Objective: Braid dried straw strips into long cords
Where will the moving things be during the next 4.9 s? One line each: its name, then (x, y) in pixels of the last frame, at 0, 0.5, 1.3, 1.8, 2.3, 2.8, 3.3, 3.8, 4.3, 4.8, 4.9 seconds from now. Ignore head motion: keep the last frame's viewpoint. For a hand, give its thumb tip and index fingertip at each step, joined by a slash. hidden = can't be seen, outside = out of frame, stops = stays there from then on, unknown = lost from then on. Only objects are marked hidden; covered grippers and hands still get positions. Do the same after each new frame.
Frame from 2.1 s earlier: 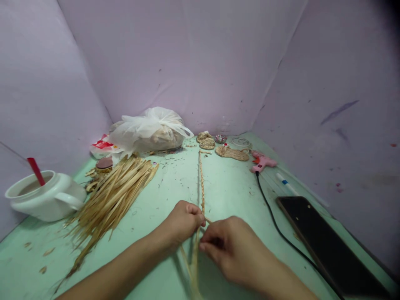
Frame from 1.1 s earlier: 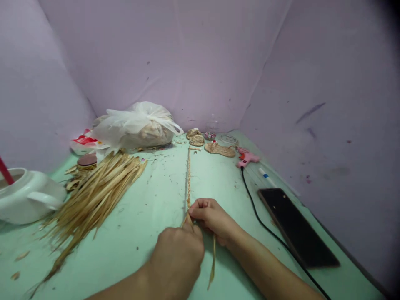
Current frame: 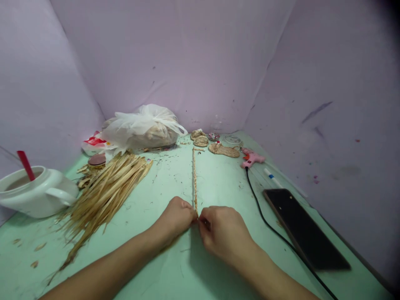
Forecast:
left hand: (193, 219)/(188, 221) (190, 221)/(188, 223) (189, 217)/(186, 225) (198, 246)/(200, 239) (200, 211)/(199, 218) (192, 223)/(191, 226) (196, 224)/(190, 225) (195, 222)/(192, 227) (184, 236)/(190, 233) (207, 234)/(203, 232) (191, 206)/(190, 198)
right hand: (203, 224)/(203, 230) (197, 235)/(194, 238) (194, 214)/(197, 219) (191, 213)/(193, 216) (191, 214)/(195, 217) (205, 219)/(202, 222) (204, 242)/(198, 241) (197, 213)/(195, 215) (194, 220)/(196, 219) stops

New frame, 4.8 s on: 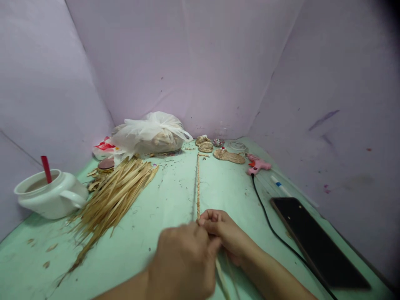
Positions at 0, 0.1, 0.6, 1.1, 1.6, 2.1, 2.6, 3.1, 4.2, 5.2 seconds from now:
left hand: (213, 242)/(209, 240) (197, 212)/(196, 204) (198, 233)/(198, 237) (197, 232)/(198, 236) (197, 234)/(196, 237) (195, 233)/(192, 238) (199, 265)/(205, 255) (205, 228)/(205, 229) (196, 239)/(196, 241) (204, 260)/(202, 270)
right hand: (199, 224)/(202, 225) (198, 226)/(202, 227) (203, 230)/(202, 230) (207, 239)/(206, 247) (205, 218)/(205, 226) (203, 230)/(204, 234) (200, 232)/(202, 231) (198, 227)/(201, 229) (200, 251)/(202, 256) (199, 232)/(201, 235)

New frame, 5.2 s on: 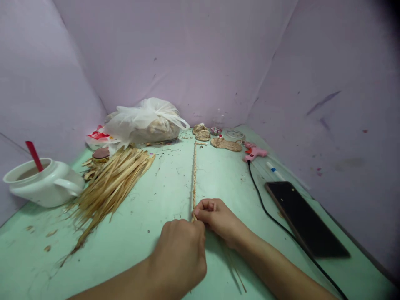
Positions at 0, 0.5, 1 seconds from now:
left hand: (200, 239)/(198, 247) (200, 211)/(200, 212) (195, 216)/(191, 224)

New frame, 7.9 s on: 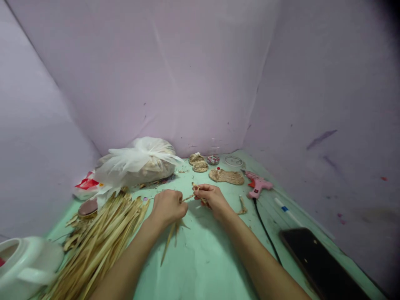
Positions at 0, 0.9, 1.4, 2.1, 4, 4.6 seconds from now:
braided straw cord: (196, 195) (188, 200) (189, 196) (187, 197) (192, 198) (193, 189)
left hand: (180, 202)/(178, 205) (180, 195)/(180, 201) (187, 196)/(192, 201) (186, 197)/(185, 201) (191, 183)/(191, 184) (192, 173)/(193, 176)
right hand: (194, 192)/(193, 190) (190, 205)/(191, 205) (188, 195)/(192, 196) (187, 192)/(190, 197) (199, 173)/(197, 171) (195, 174)/(193, 175)

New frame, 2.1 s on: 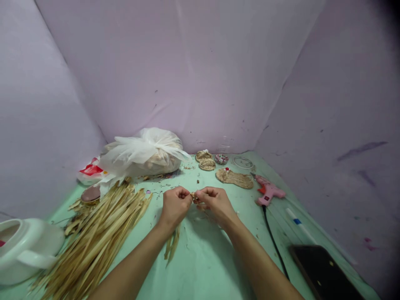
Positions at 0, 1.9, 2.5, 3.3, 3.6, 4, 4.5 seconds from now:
braided straw cord: (194, 197) (196, 197) (198, 188) (203, 193) (202, 187) (208, 184) (200, 182)
left hand: (192, 196)/(190, 200) (197, 181)/(197, 183) (199, 171)/(198, 174) (194, 185)/(197, 185) (195, 190)/(197, 194) (197, 193)/(198, 198) (196, 190)/(197, 194)
right hand: (195, 192)/(197, 198) (206, 172)/(204, 170) (201, 172)/(199, 173) (200, 188)/(202, 194) (206, 192)/(206, 196) (217, 187)/(216, 188) (196, 187)/(196, 193)

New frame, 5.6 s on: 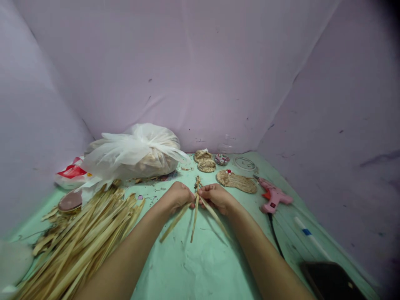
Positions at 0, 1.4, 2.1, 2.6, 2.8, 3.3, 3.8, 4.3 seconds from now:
braided straw cord: (199, 187) (199, 185) (199, 185) (207, 191) (202, 187) (199, 186) stops
right hand: (198, 193)/(198, 196) (199, 197)/(200, 196) (202, 197)/(201, 199) (193, 212)/(191, 211) (200, 205)/(200, 206) (197, 192)/(198, 196) stops

